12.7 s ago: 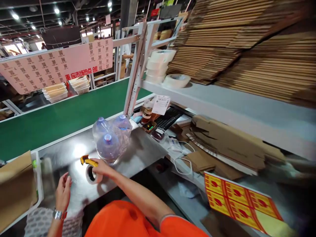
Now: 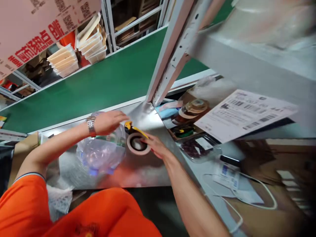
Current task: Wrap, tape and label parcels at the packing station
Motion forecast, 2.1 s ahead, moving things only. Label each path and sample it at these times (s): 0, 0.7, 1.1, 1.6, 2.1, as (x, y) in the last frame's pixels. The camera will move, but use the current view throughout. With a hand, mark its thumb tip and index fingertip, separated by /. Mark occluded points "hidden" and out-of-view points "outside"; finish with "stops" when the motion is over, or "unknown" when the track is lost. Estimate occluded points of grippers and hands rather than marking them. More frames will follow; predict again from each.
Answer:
yellow tape dispenser with tape roll: (137, 139) (110, 167) (90, 187) (82, 195) (88, 196)
left hand: (118, 125)/(126, 121) (72, 164)/(77, 161) (69, 162)/(74, 161) (79, 176)/(83, 181) (74, 170)/(74, 174)

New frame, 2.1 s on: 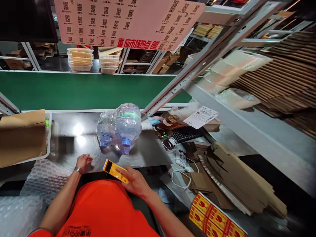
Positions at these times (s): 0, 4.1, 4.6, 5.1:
yellow tape dispenser with tape roll: (116, 172) (104, 102) (123, 122) (149, 149)
left hand: (92, 152)/(91, 156) (107, 99)/(107, 94) unknown

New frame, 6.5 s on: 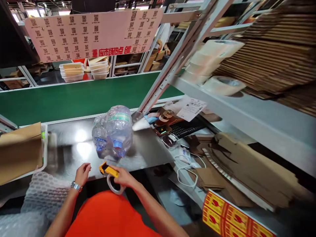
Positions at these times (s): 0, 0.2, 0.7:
yellow tape dispenser with tape roll: (123, 174) (129, 177) (137, 156)
left hand: (91, 164)/(91, 164) (106, 161)/(107, 163) (122, 138)/(120, 147)

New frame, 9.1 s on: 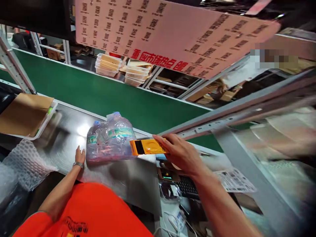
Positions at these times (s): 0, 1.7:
yellow tape dispenser with tape roll: (149, 147) (121, 146)
left hand: (84, 149)/(80, 144) (106, 141)/(110, 145)
right hand: (169, 147)/(157, 136) (135, 146)/(120, 134)

